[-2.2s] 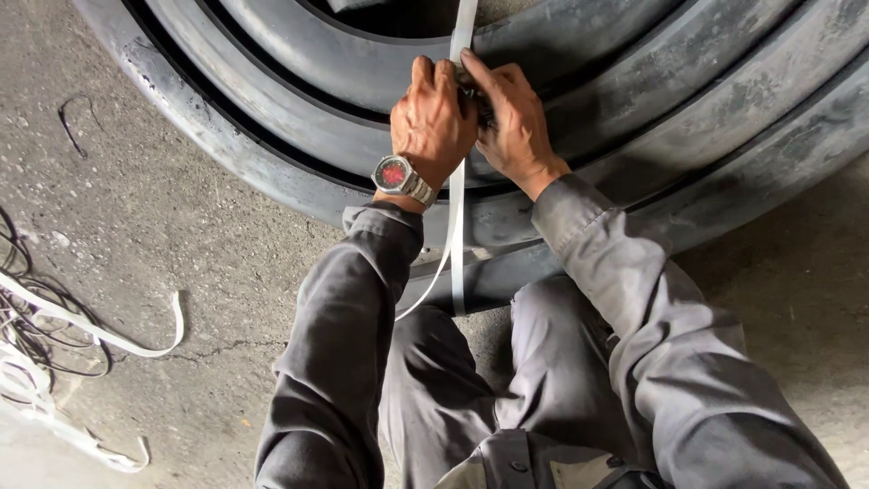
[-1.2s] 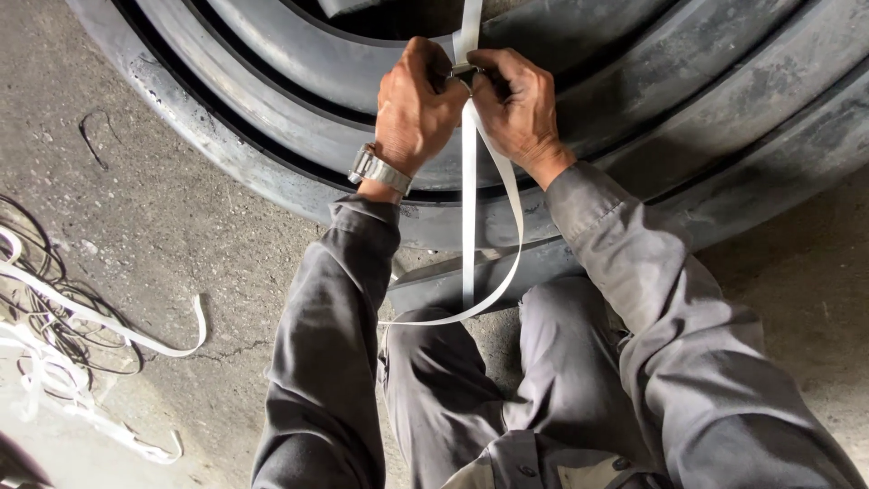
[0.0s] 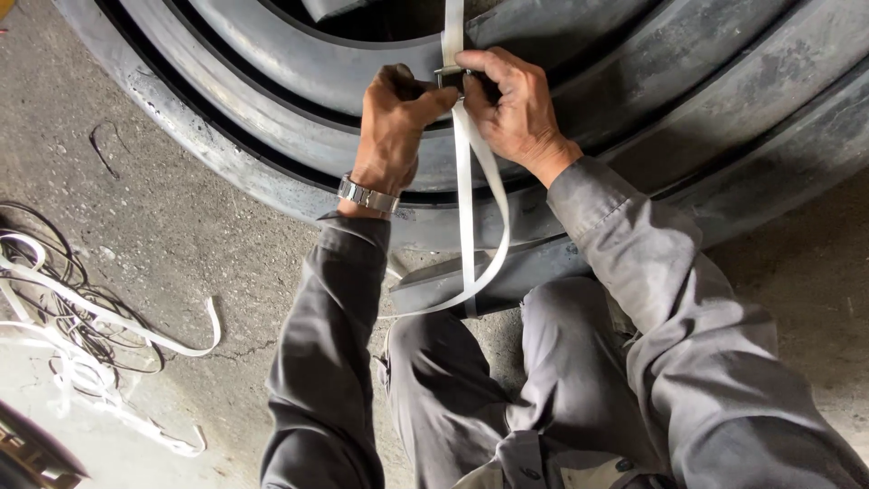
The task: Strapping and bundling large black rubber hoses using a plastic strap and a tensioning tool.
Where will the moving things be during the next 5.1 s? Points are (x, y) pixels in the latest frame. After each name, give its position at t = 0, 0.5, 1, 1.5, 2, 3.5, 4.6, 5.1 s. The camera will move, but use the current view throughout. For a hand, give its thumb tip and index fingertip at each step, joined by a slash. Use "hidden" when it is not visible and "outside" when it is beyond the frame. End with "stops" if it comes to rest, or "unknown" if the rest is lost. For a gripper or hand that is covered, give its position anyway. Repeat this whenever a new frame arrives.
white plastic strap: (466, 183) (464, 190) (465, 193) (470, 184) (493, 169) (482, 193) (463, 161) (465, 162)
metal wire buckle: (452, 79) (451, 89) (453, 85) (456, 80) (449, 82) (449, 62) (445, 79) (448, 70)
left hand: (446, 89)/(417, 81) (438, 103)/(428, 74) (438, 101)/(430, 84) (466, 115)/(439, 103) (455, 103)/(434, 89) (454, 73)/(445, 75) (445, 86)/(442, 84) (452, 94)/(413, 63)
right hand: (468, 77)/(458, 57) (474, 76)/(460, 64) (478, 70)/(466, 66) (474, 66)/(467, 61) (458, 75)/(454, 53) (478, 151)/(490, 111) (464, 195)/(468, 193) (466, 189)/(464, 199)

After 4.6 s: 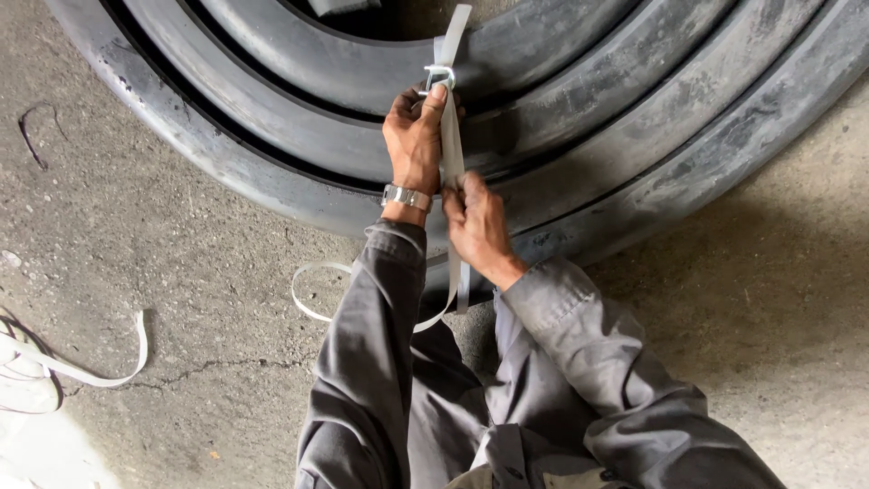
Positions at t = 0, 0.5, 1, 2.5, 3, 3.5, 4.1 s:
white plastic strap: (452, 156) (456, 157) (463, 157) (455, 180) (457, 183) (460, 183) (461, 194)
metal wire buckle: (439, 80) (445, 69) (446, 68) (450, 53) (463, 57) stops
left hand: (440, 85)/(434, 86) (449, 91)/(412, 62) (450, 76)/(454, 79) (471, 62)/(441, 58) (450, 48)/(445, 60) (462, 65)/(458, 57) (459, 71)/(465, 80)
right hand: (452, 188)/(456, 187) (454, 183)/(451, 192) (451, 179)/(456, 194) (460, 97)/(460, 82) (456, 93)/(463, 81) (462, 93)/(476, 85) (459, 113)/(465, 115)

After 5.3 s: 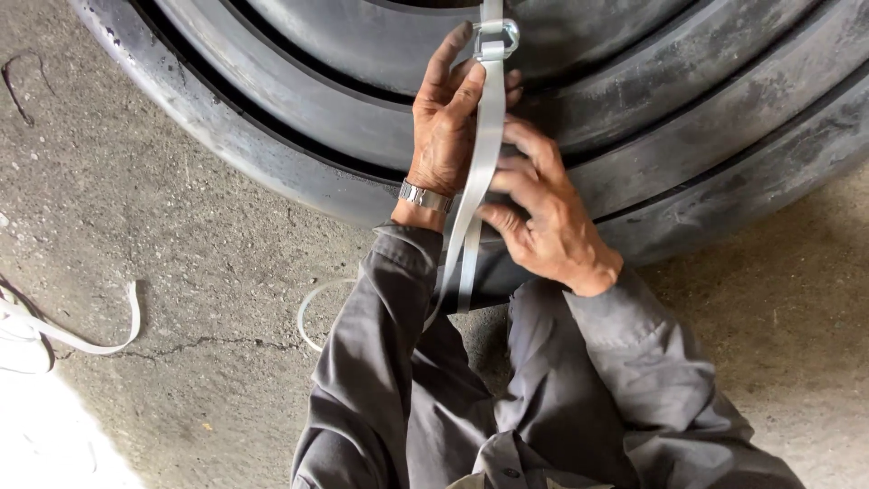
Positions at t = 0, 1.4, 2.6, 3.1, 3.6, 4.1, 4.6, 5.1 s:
white plastic strap: (483, 163) (492, 145) (477, 259) (462, 247) (480, 392) (340, 425) (369, 385) (459, 325)
metal wire buckle: (496, 39) (495, 43) (463, 84) stops
left hand: (480, 71)/(469, 22) (476, 67)/(503, 64) (508, 290)/(505, 284) (503, 316)/(500, 307) (477, 358)/(482, 343) (355, 418)/(370, 373) (351, 436)/(370, 403) (405, 314)/(427, 288)
right hand: (473, 217)/(479, 185) (442, 207)/(462, 220) (502, 301)/(492, 319) (511, 314)/(529, 295) (474, 406)/(467, 402) (504, 428)/(524, 403) (534, 328)/(556, 279) (563, 279)/(580, 229)

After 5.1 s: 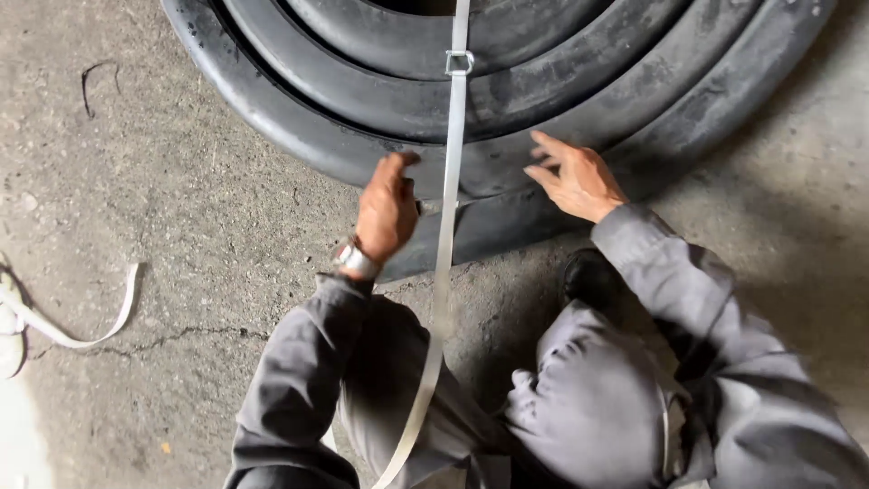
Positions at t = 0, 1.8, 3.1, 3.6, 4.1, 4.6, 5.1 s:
white plastic strap: (449, 204) (466, 167) (483, 209) (468, 219) (458, 231) (463, 226) (470, 223)
red strap tensioning tool: hidden hidden (566, 198) (566, 205) (561, 220) (573, 247) (588, 187)
left hand: (407, 189)/(424, 163) (462, 91)/(446, 89) (498, 151)/(493, 145) (483, 188)/(481, 185) (482, 181)/(480, 177) (487, 179)/(483, 177) (488, 177)/(486, 160)

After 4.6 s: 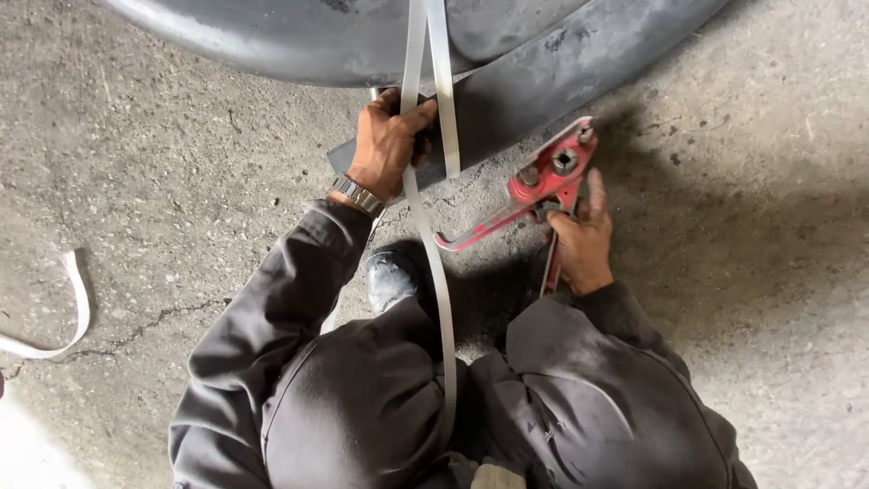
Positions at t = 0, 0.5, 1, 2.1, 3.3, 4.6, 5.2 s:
white plastic strap: (410, 177) (420, 170) (427, 173) (403, 74) (455, 150) (449, 162) (452, 162)
red strap tensioning tool: (554, 183) (576, 99) (586, 118) (559, 85) (492, 97) (475, 111) (482, 110)
left hand: (433, 105)/(428, 103) (435, 101)/(429, 78) (435, 90)/(427, 76) (422, 81)/(419, 69) (446, 107)/(449, 91) (439, 96)/(441, 87) (444, 92)/(445, 82)
right hand: (555, 214)/(592, 168) (570, 145)/(632, 54) (561, 171)/(563, 135) (557, 135)/(543, 110) (470, 182)/(484, 148) (469, 204)/(482, 192) (477, 197)/(485, 185)

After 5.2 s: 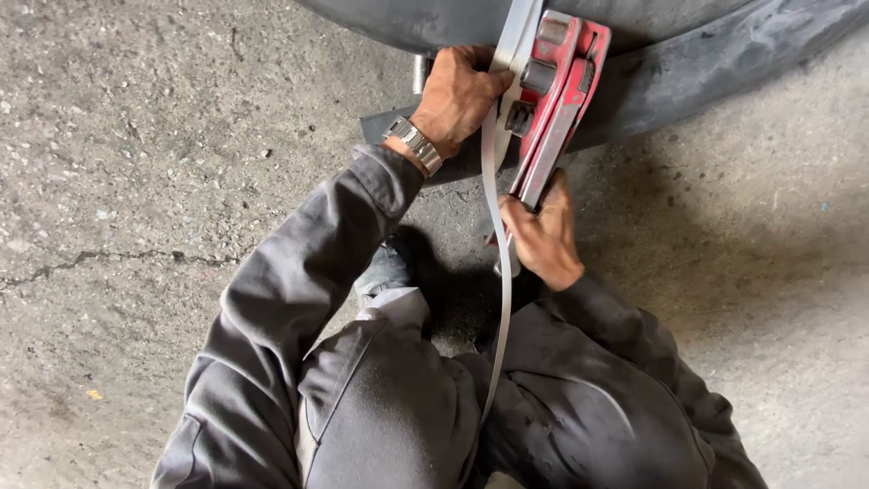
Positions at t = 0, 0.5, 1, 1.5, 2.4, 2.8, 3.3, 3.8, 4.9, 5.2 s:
white plastic strap: (489, 149) (485, 147) (491, 152) (492, 147) (441, 146) (474, 155) (470, 162) (462, 156) (481, 159) (485, 154)
red strap tensioning tool: (553, 111) (550, 112) (546, 114) (545, 115) (538, 130) (544, 131) (539, 136) (535, 129) (539, 129) (545, 128)
left hand: (512, 74)/(509, 62) (505, 77)/(508, 62) (505, 66)/(510, 57) (504, 67)/(510, 53) (472, 59)/(477, 57) (496, 80)/(497, 76) (496, 83)/(496, 77) (487, 79)/(491, 82) (496, 56)/(496, 40) (503, 50)/(500, 34)
right hand: (509, 195)/(521, 186) (510, 203)/(520, 195) (508, 204)/(514, 177) (512, 197)/(502, 187) (508, 218)/(526, 165) (512, 229)/(522, 172) (500, 234)/(514, 184) (504, 231)/(522, 171) (556, 188)/(581, 134) (509, 210)/(537, 167)

